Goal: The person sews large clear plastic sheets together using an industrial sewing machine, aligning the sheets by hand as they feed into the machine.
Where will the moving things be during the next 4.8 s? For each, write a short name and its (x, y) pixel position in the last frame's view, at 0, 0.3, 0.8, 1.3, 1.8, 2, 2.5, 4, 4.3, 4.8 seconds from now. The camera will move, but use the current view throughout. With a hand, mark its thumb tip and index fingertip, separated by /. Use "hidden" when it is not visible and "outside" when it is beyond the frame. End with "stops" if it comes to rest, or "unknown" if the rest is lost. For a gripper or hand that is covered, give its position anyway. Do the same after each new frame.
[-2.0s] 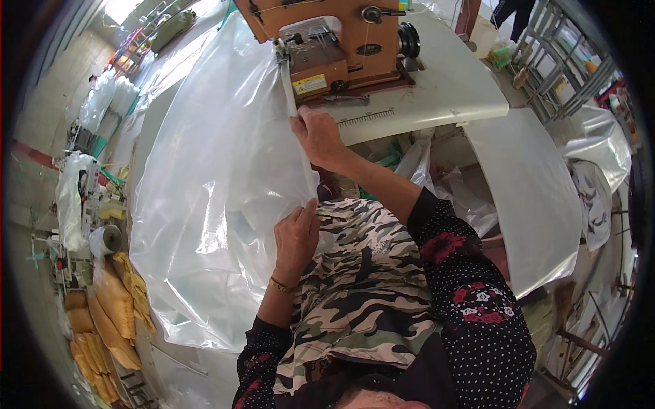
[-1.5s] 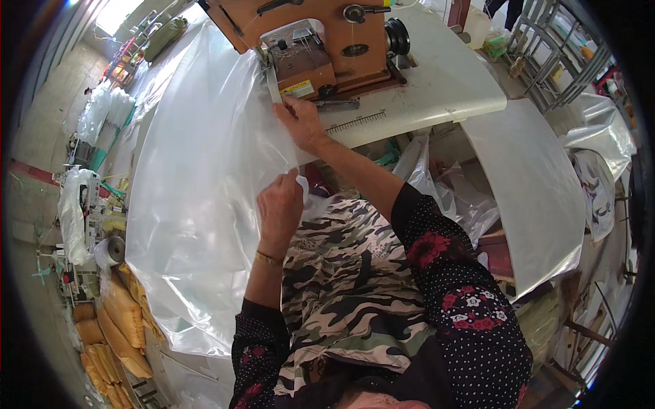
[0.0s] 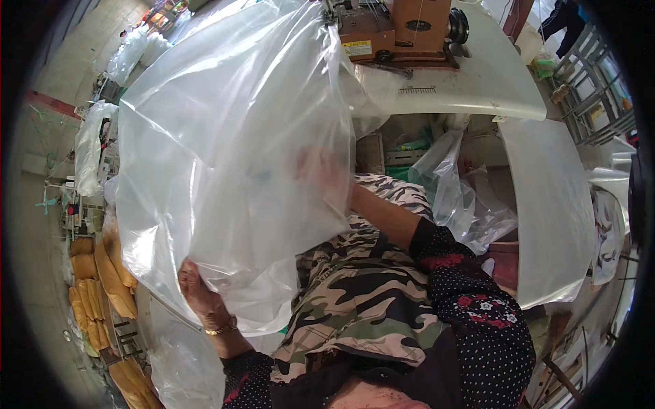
large clear plastic sheet: (230, 164) (228, 161) (236, 155) (233, 155) (226, 164) (222, 171) (217, 175) (235, 169) (231, 175) (232, 179)
left hand: (188, 259)/(198, 255) (192, 243)/(198, 259) (274, 194)/(266, 175) (309, 152)/(309, 156) (316, 147)/(318, 140) (310, 147)/(315, 143) (306, 147)/(315, 147) (324, 154)/(324, 159) (325, 158)/(325, 164) (318, 159)/(308, 143)
right hand: (314, 161)/(302, 156) (339, 167)/(298, 174) (321, 219)/(319, 218) (382, 107)/(379, 103) (335, 142)/(329, 133) (332, 154)/(318, 139) (329, 155)/(316, 146) (337, 135)/(327, 131) (338, 144)/(328, 143) (331, 141)/(324, 140)

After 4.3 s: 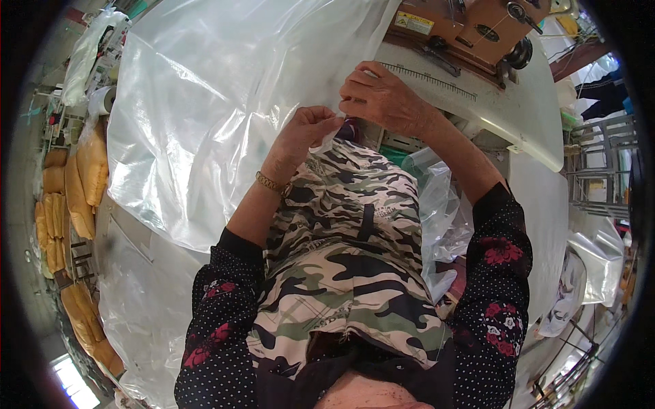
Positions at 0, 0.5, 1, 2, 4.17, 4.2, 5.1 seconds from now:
large clear plastic sheet: (230, 107) (231, 112) (231, 111) (251, 72) (233, 78) stops
left hand: (342, 121)/(339, 127) (334, 119)/(331, 99) (332, 111)/(338, 89) (362, 94)/(369, 82) (394, 13)/(388, 13) (395, 11)/(389, 11) outside
right hand: (361, 111)/(352, 106) (355, 105)/(348, 102) (353, 69)/(352, 62) (383, 10)/(384, 27) (399, 16)/outside (399, 17)/outside (389, 12)/outside

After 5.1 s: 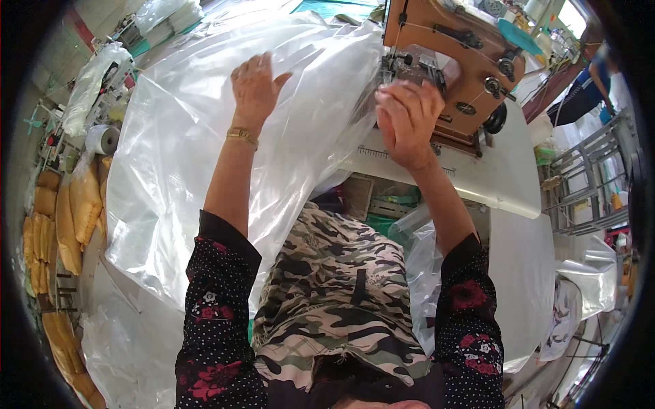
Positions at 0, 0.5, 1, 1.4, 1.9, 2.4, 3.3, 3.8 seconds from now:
large clear plastic sheet: (235, 153) (238, 150) (235, 160) (241, 152) (235, 173) (203, 224) (199, 262) (210, 272)
left hand: (288, 70)/(274, 55) (274, 99)/(266, 97) (276, 97)/(267, 94) (274, 95)/(266, 93) (221, 145)/(216, 148) (286, 248)/(281, 242) (202, 270)/(194, 247) (220, 208)/(223, 194)
right hand: (380, 104)/(381, 92) outside outside outside (395, 24)/(392, 5) (243, 155)/(237, 109) (262, 170)/(259, 172) (279, 177)/(274, 186)

